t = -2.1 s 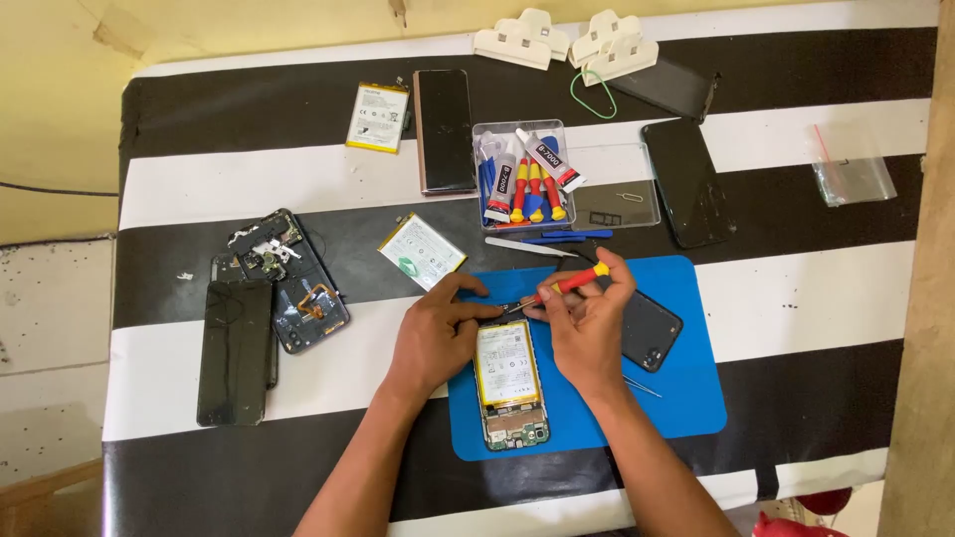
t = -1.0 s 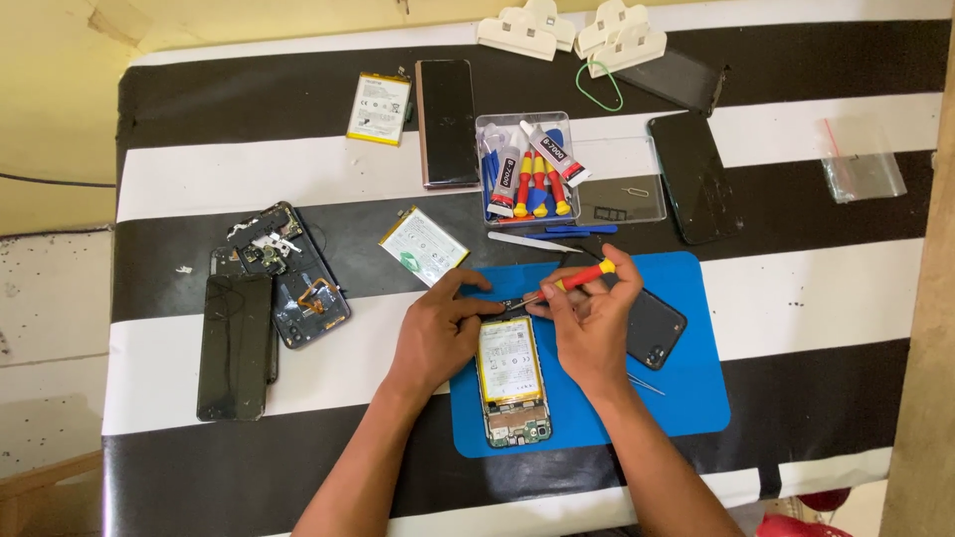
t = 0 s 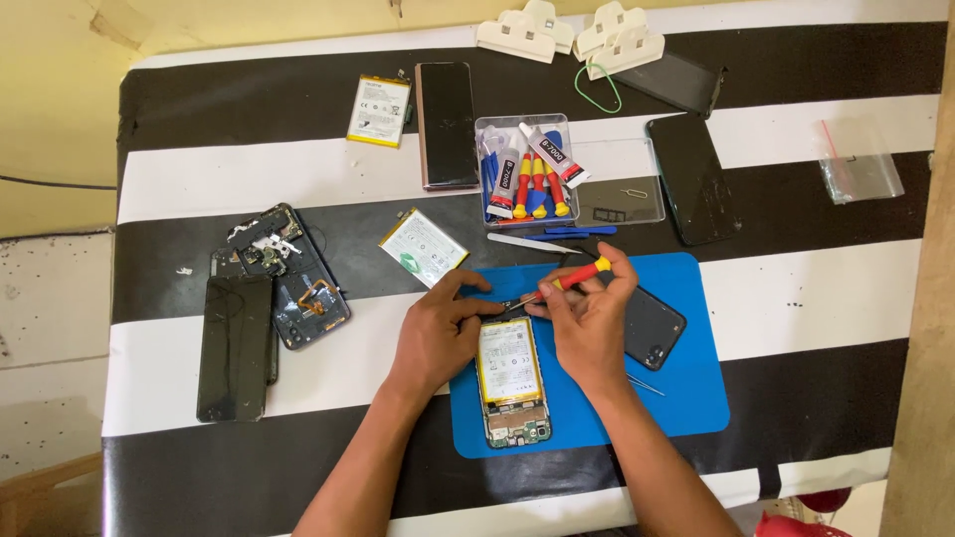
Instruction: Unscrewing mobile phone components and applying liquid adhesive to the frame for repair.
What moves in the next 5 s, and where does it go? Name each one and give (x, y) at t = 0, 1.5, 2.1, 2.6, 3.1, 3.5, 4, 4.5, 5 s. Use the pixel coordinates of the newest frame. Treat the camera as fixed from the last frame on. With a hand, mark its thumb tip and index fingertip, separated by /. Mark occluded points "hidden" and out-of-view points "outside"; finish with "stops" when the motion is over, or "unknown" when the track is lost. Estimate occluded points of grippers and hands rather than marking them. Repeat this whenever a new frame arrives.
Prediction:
red and yellow screwdriver: (567, 280) (521, 300) (523, 303) (517, 300) (523, 289) (517, 294) (520, 293) (525, 284) (519, 289)
right hand: (548, 289)/(601, 248) (516, 308)/(518, 275) (522, 302)/(508, 267) (503, 327)/(509, 275) (508, 294)/(503, 261) (504, 300)/(502, 265) (506, 306)/(513, 265) (522, 291)/(519, 245) (506, 297)/(506, 255)

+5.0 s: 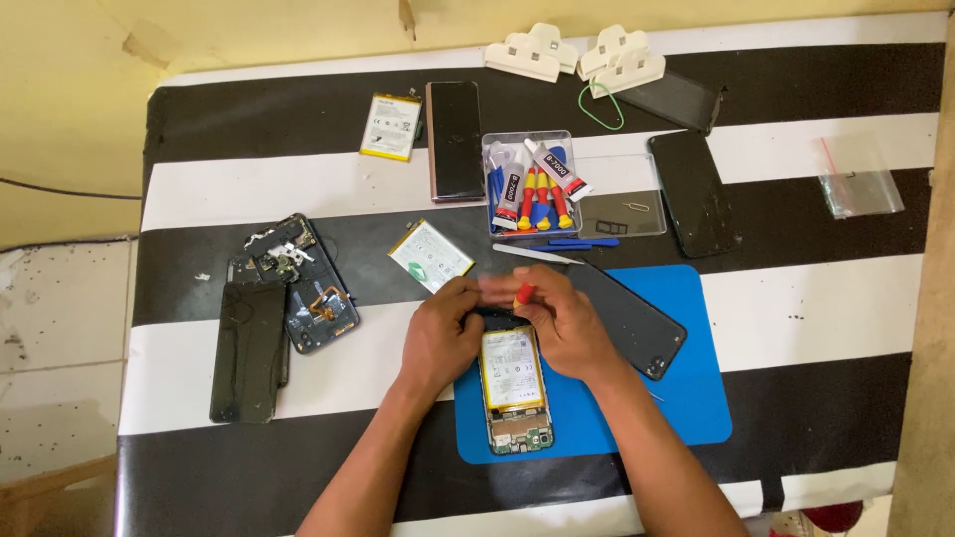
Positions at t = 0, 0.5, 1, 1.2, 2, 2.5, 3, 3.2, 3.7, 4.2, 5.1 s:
red and yellow screwdriver: (522, 297) (526, 294) (517, 303) (522, 297) (686, 302) (685, 303) (657, 277) (626, 274) (585, 286) (573, 284) (574, 285)
right hand: (510, 304)/(511, 263) (508, 301)/(510, 267) (513, 303)/(504, 272) (518, 298)/(517, 266) (664, 304)/(737, 263) (664, 303)/(732, 262) (634, 279)/(720, 229) (602, 275)/(687, 226) (568, 291)/(632, 241) (560, 290)/(614, 238) (561, 292)/(608, 239)

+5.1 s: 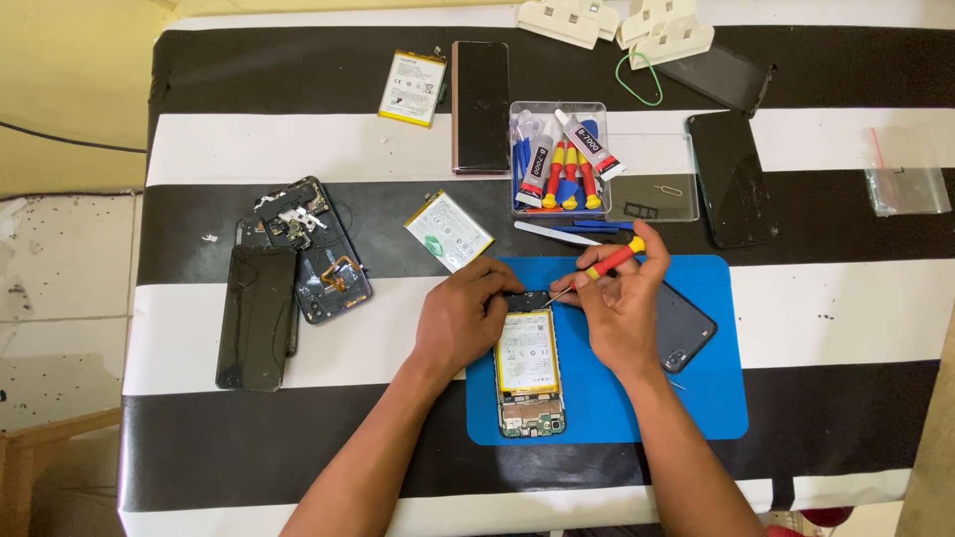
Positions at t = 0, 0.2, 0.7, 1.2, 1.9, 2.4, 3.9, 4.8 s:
red and yellow screwdriver: (598, 270) (598, 270) (598, 270) (569, 293) (564, 292) (562, 296) (560, 291) (704, 280)
right hand: (584, 276)/(639, 223) (582, 277)/(637, 222) (584, 277)/(639, 222) (568, 296)/(589, 256) (559, 296)/(572, 249) (553, 304)/(567, 266) (553, 295)/(556, 260) (705, 274)/(743, 232)

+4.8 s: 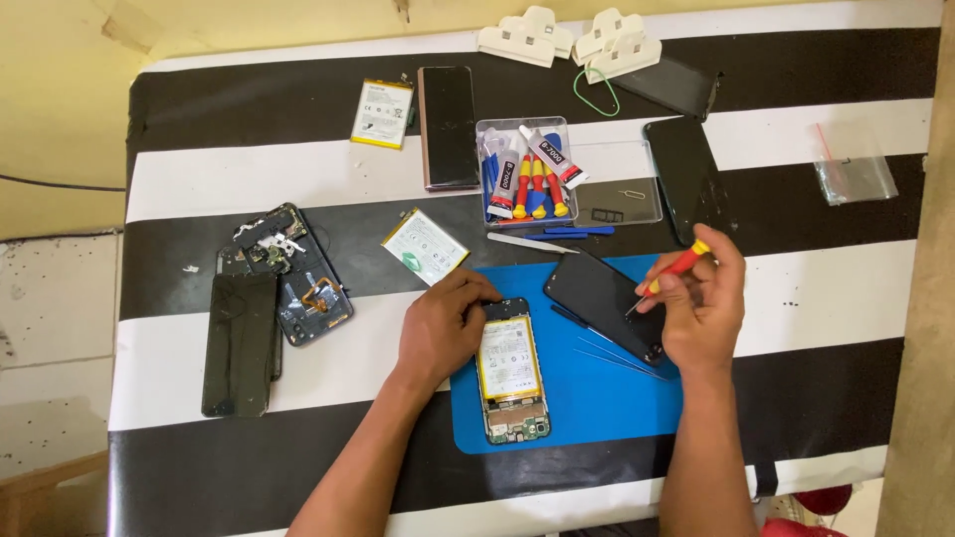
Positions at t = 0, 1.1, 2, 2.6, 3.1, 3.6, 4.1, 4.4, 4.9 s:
red and yellow screwdriver: (667, 276) (571, 281) (546, 289) stops
left hand: (472, 305)/(499, 302) (468, 302)/(491, 300) (473, 304)/(493, 301) (474, 305)/(494, 302) (476, 305)/(494, 301) (476, 304)/(494, 302) (477, 304)/(493, 302) (490, 312)/(493, 303) (489, 315)/(492, 307)
right hand: (667, 270)/(698, 228) (568, 282)/(610, 241) (548, 287)/(579, 252) (547, 289)/(579, 251) (548, 292)/(581, 253) (550, 293)/(580, 256) (547, 295)/(576, 260) (547, 292)/(576, 257) (549, 293)/(584, 249)

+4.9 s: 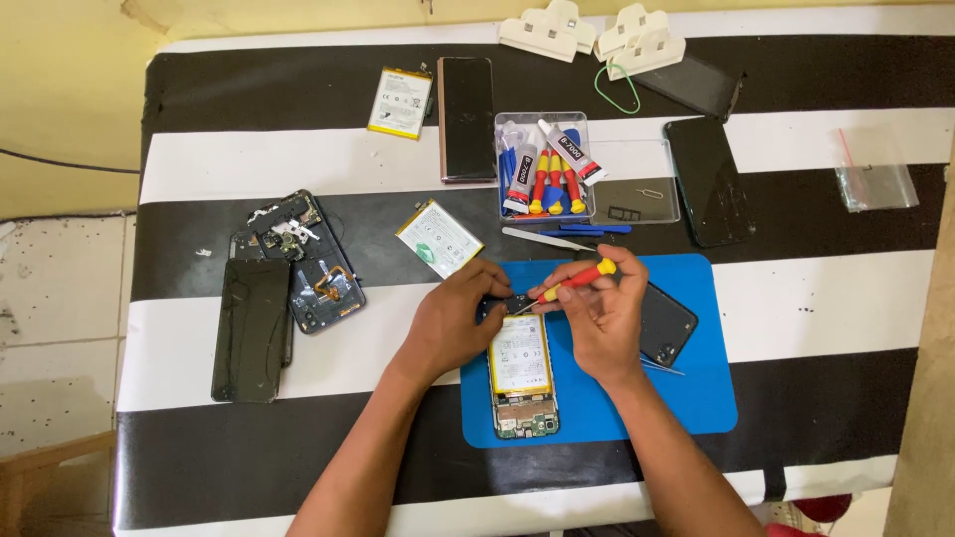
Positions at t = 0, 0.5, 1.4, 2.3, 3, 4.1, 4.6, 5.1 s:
red and yellow screwdriver: (566, 286) (558, 287) (556, 286) (557, 284) (514, 302) (517, 294) (519, 292) (523, 290)
left hand: (502, 309)/(506, 301) (500, 310)/(506, 300) (503, 313)/(507, 301) (502, 315)/(506, 301) (471, 291)/(499, 289) (476, 290)/(496, 290) stops
right hand: (565, 289)/(601, 246) (558, 290)/(592, 246) (554, 287)/(586, 247) (556, 287)/(590, 245) (511, 316)/(500, 295) (513, 292)/(502, 257) (509, 302)/(516, 269) (518, 289)/(516, 254)

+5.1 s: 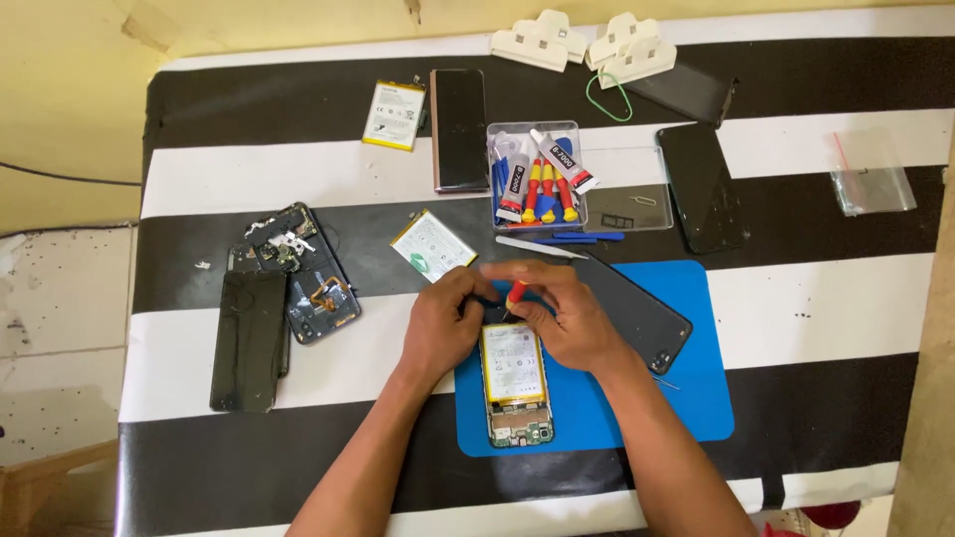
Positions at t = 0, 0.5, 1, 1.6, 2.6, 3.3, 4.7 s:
red and yellow screwdriver: (513, 298) (510, 304) (504, 310) (722, 389) (740, 407) (776, 383) (758, 377)
left hand: (473, 301)/(493, 300) (471, 299)/(489, 301) (477, 302)/(495, 300) (506, 365)/(540, 319) (502, 421)/(488, 341) (525, 402)/(478, 344) (497, 383)/(515, 376)
right hand: (508, 297)/(505, 263) (502, 304)/(504, 275) (506, 303)/(505, 285) (701, 378)/(784, 358) (723, 395)/(781, 375) (747, 377)/(802, 339) (505, 405)/(522, 360)

